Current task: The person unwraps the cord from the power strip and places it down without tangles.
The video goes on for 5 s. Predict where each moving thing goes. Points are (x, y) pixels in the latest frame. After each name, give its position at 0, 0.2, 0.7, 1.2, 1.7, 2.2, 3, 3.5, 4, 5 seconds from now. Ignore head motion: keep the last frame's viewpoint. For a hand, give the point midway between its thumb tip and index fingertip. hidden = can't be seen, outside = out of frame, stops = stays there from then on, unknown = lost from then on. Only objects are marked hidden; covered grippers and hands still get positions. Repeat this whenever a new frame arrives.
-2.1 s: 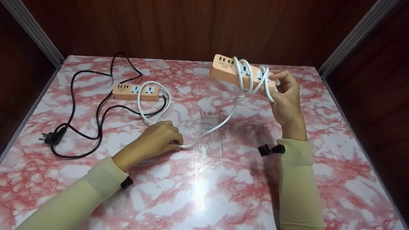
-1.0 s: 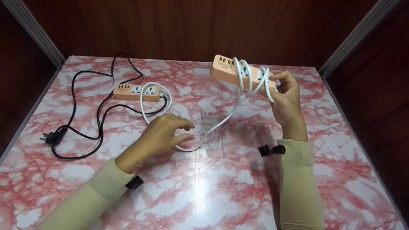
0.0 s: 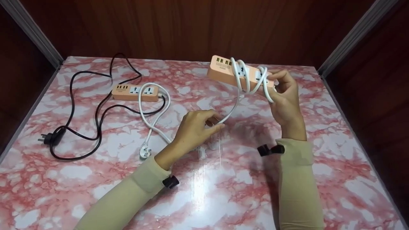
left hand: (227, 121) (226, 121) (223, 116) (215, 105) (208, 78) (206, 62) (205, 92) (197, 129) (188, 147) (183, 163)

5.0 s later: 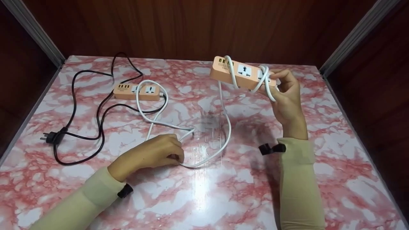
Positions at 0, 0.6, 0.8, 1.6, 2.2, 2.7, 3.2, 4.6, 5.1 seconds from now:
peach power strip with white cord: (243, 74) (243, 75) (243, 75) (243, 75) (243, 75) (245, 73) (246, 74) (255, 71) (254, 72)
left hand: (183, 162) (196, 146) (201, 140) (238, 131) (239, 140) (233, 130) (227, 110) (198, 83) (197, 95)
right hand: (269, 80) (269, 81) (270, 80) (269, 80) (269, 80) (270, 81) (272, 81) (280, 79) (279, 78)

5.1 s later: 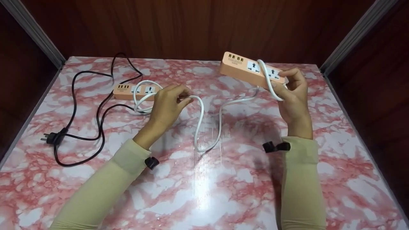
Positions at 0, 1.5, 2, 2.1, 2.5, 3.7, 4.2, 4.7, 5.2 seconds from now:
peach power strip with white cord: (252, 71) (251, 72) (250, 72) (250, 72) (249, 72) (250, 72) (250, 72) (249, 74) (247, 78)
left hand: (196, 95) (201, 114) (212, 105) (216, 103) (226, 103) (227, 106) (226, 103) (221, 94) (213, 75)

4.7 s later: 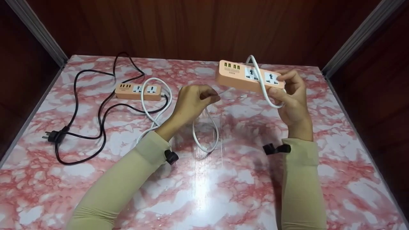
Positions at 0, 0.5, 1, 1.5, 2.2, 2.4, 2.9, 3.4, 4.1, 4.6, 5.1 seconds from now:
peach power strip with white cord: (251, 77) (248, 81) (247, 81) (248, 79) (247, 79) (246, 79) (245, 81) (242, 83) (236, 84) (231, 93) (232, 95)
left hand: (222, 96) (215, 77) (209, 61) (204, 63) (196, 95) (194, 105) (190, 122) (186, 128) (185, 136) stops
right hand: (276, 84) (275, 86) (273, 86) (272, 85) (270, 84) (269, 84) (266, 86) (264, 87) (257, 86) (249, 92) (249, 93)

